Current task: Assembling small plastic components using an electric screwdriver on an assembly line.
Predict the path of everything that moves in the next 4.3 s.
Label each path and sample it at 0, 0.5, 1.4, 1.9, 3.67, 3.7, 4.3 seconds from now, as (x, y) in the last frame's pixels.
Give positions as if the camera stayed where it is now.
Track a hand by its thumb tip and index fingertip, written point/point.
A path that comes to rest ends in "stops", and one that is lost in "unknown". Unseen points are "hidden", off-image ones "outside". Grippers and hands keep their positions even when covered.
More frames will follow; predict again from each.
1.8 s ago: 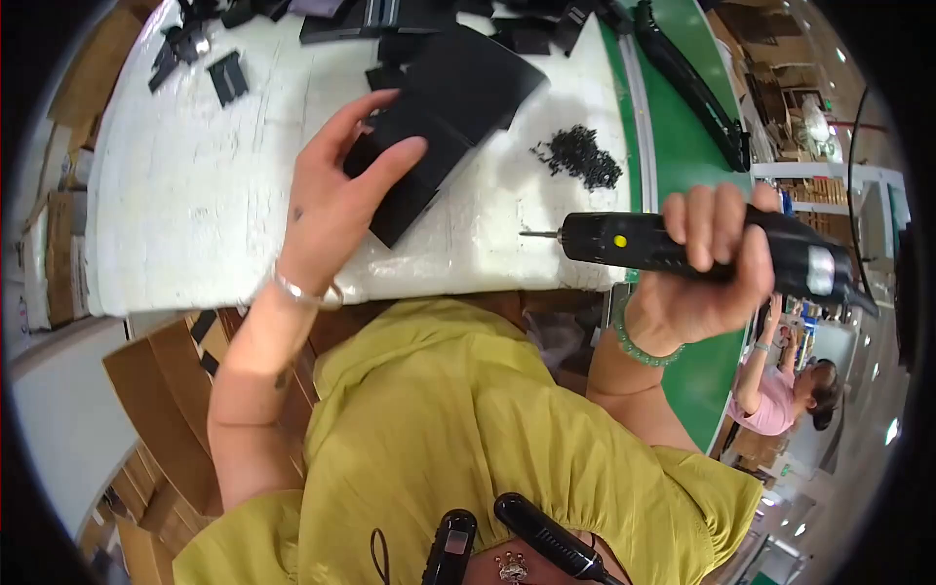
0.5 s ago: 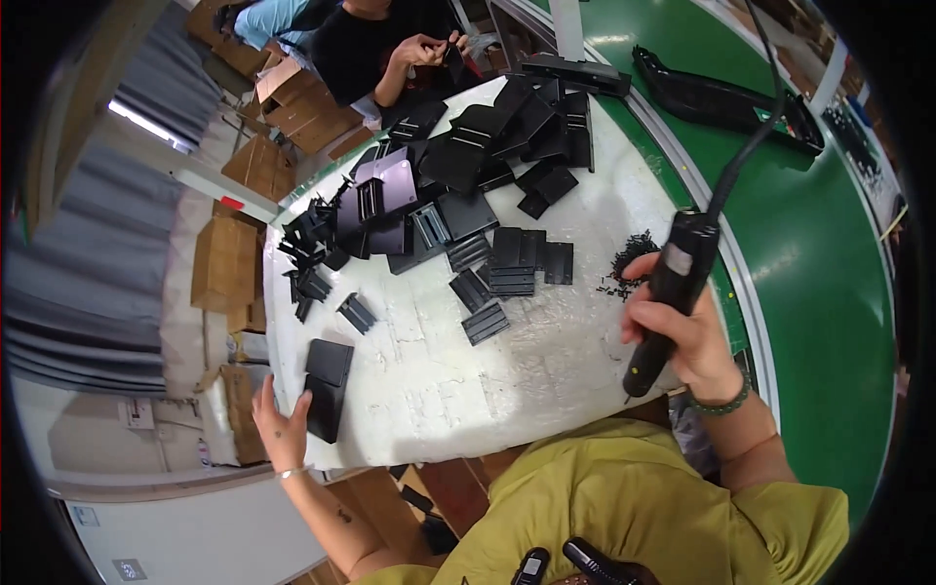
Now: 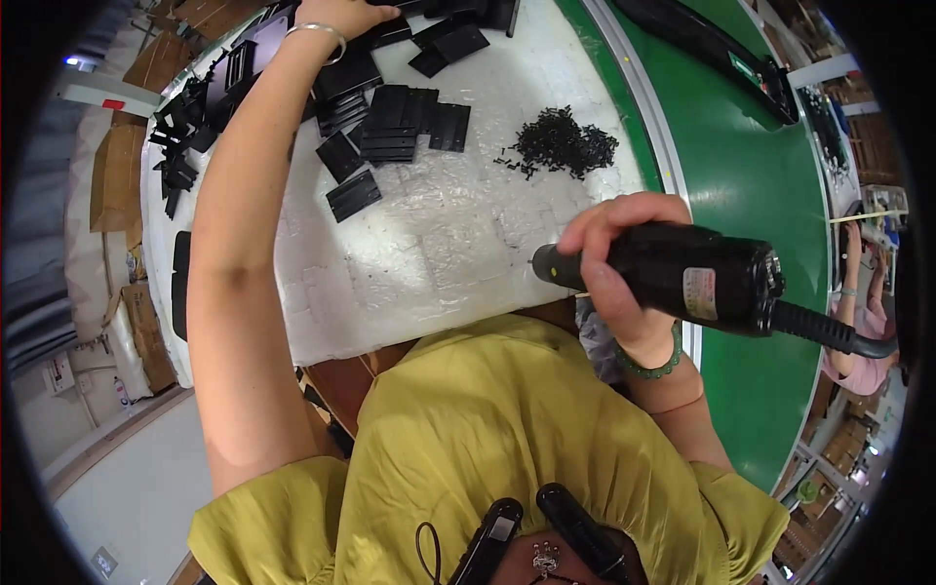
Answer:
black electric screwdriver: (658, 271) (676, 92) (676, 156) (662, 214) (628, 217) (628, 216) (509, 301)
small black plastic cover: hidden hidden hidden hidden (442, 270) (442, 269) (460, 262)
left hand: (397, 17)/outside (435, 312)/(451, 236) (506, 178)/(506, 160) (482, 192)/(474, 118) (449, 275)/(448, 233) (451, 277)/(448, 231) (476, 275)/(465, 226)
right hand: (579, 265)/(616, 202) (644, 54)/(661, 23) (720, 149)/(734, 62) (682, 233)/(727, 150) (715, 227)/(722, 151) (716, 226)/(723, 150) (553, 343)/(556, 252)

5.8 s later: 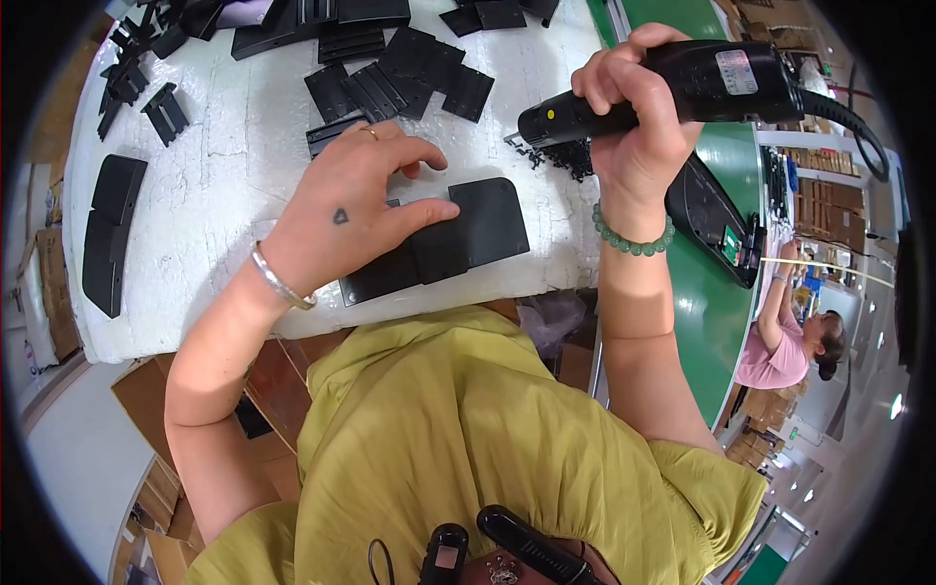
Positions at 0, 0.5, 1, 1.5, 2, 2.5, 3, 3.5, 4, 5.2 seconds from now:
black electric screwdriver: (658, 91) (722, 166) (717, 274) (589, 355) (545, 382) (569, 359) (640, 226) (524, 230) (573, 211) (707, 241)
black plastic base plate: (436, 241) (440, 250) (440, 250) (428, 243) (423, 248) (404, 236) (466, 253) (254, 228) (68, 278) hidden
small black plastic cover: (436, 246) (442, 256) (442, 256) (431, 234) (433, 237) (414, 223) (480, 245) (305, 200) hidden hidden
left hand: (439, 210)/(433, 164) (515, 149)/(518, 130) (505, 205)/(527, 178) (435, 244)/(419, 190) (442, 244)/(421, 198) (425, 226)/(413, 170) (406, 268)/(428, 179) (294, 297)/(305, 284) (88, 324)/(88, 309) outside
right hand: (630, 69)/(640, 38) (758, 165)/(787, 108) (764, 343)/(818, 300) (612, 415)/(681, 370) (507, 438)/(591, 388) (563, 393)/(632, 332) (532, 287)/(557, 165) (490, 272)/(477, 125) (546, 207)/(542, 127) (731, 236)/(733, 185)

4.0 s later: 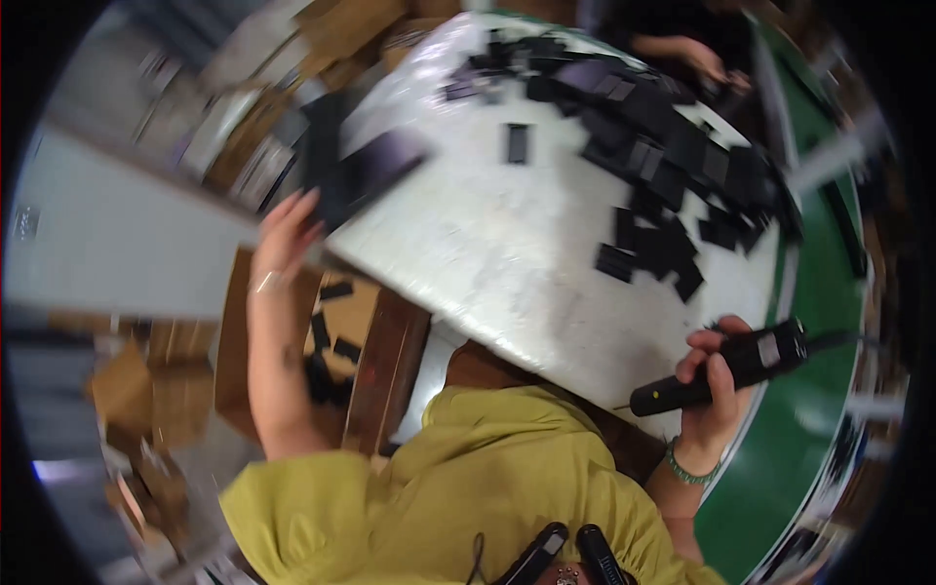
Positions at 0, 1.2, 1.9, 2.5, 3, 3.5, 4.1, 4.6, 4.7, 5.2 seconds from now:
black electric screwdriver: (720, 369) (776, 427) (788, 382) (765, 429) (770, 408) (768, 419) (752, 418) (750, 409) (746, 404) (733, 382)
black plastic base plate: hidden (712, 185) (612, 358) (612, 358) (612, 358) (612, 358) (612, 358) (609, 360) (618, 357) (623, 358)
small black plastic cover: hidden hidden hidden hidden hidden (643, 261) (614, 360) (608, 362) (618, 361) (624, 358)
left hand: (305, 197)/(308, 189) (693, 205)/(731, 144) (659, 337)/(694, 316) (669, 365)/(669, 359) (625, 232)/(627, 225) (637, 252)/(644, 238) (616, 347)/(629, 340) (609, 352)/(617, 323) (622, 358)/(627, 330) (622, 353)/(634, 326)
right hand: (712, 357)/(723, 318) (791, 427)/(805, 395) (809, 380)/(830, 349) (744, 466)/(787, 449) (780, 431)/(819, 397) (782, 441)/(826, 399) (781, 448)/(812, 404) (768, 444)/(805, 404) (763, 442)/(804, 398) (733, 403)/(776, 353)

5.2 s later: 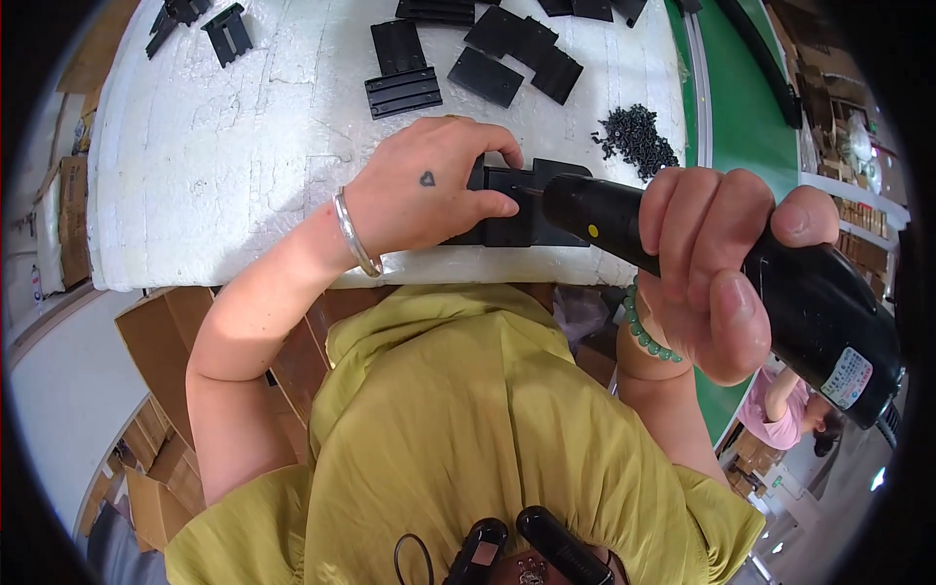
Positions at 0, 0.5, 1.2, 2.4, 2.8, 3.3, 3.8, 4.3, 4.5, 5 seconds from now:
black electric screwdriver: (717, 263) (685, 244) (761, 150) (813, 289) (739, 298) (661, 338) (639, 353) (629, 357) (614, 370) (746, 376)
black plastic base plate: (506, 205) (517, 206) (502, 202) (515, 210) (515, 210) (497, 203) (496, 203) (493, 201) (492, 216) (515, 186)
small black plastic cover: (506, 206) (515, 206) (503, 207) hidden (505, 199) (497, 203) (497, 200) (499, 199) (499, 213) (500, 163)
left hand: (500, 200)/(504, 158) (517, 202)/(518, 161) (507, 175)/(509, 128) (570, 162)/(594, 157) (518, 129)/(544, 68) (496, 207)/(485, 159) (497, 202)/(483, 156) (501, 202)/(487, 153) (503, 213)/(489, 163) (514, 190)/(510, 152)
right hand: (722, 302)/(803, 206) (652, 265)/(731, 221) (743, 116)/(762, 95) (811, 343)/(863, 311) (781, 379)/(841, 325) (658, 391)/(734, 333) (607, 380)/(705, 321) (583, 391)/(676, 357) (610, 407)/(694, 354) (654, 398)/(718, 296)

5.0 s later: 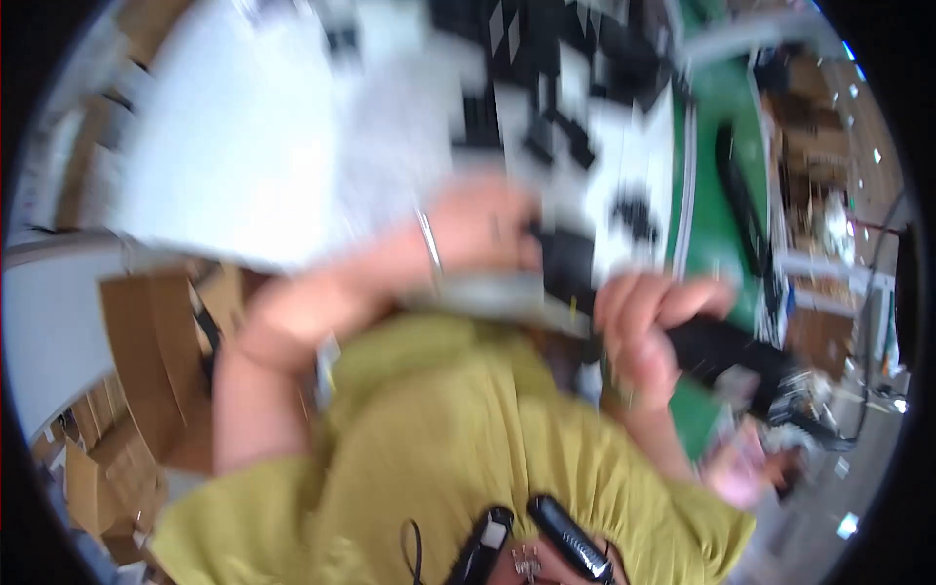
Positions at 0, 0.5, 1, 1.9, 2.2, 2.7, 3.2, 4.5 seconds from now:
black electric screwdriver: (695, 347) (697, 282) (674, 301) (670, 357) (612, 277) (536, 197) (542, 137) hidden
black plastic base plate: (544, 256) (551, 177) (593, 275) (233, 149) stops
small black plastic cover: (541, 238) (559, 188) hidden hidden hidden hidden hidden hidden
left hand: (538, 261)/(535, 232) (545, 200)/(531, 143) (450, 175)/(507, 232) (329, 146)/(364, 69) (510, 294)/(529, 256) (507, 175)/(508, 143) (474, 166)/(461, 101) (496, 176)/(482, 153)
right hand: (645, 358)/(675, 311) (690, 266)/(714, 239) (622, 322)/(658, 248) (692, 337)/(686, 323) (626, 294)/(642, 257) (507, 409)/(506, 407) (700, 393)/(701, 388) (556, 417)/(560, 412)

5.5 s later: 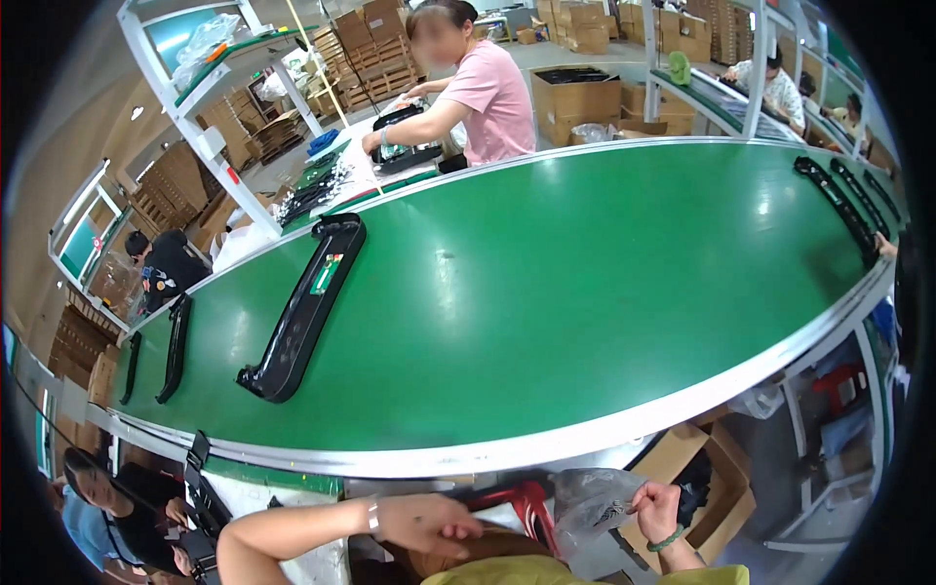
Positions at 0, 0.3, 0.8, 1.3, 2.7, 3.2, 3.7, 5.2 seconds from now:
clear plastic bag of metal pins: (592, 506) outside (151, 573) hidden hidden hidden hidden hidden
left hand: (462, 557)/(476, 535) outside/(532, 506) (234, 511)/(283, 488) outside/(154, 576) unknown
right hand: (645, 500)/(636, 504) (629, 562)/outside unknown

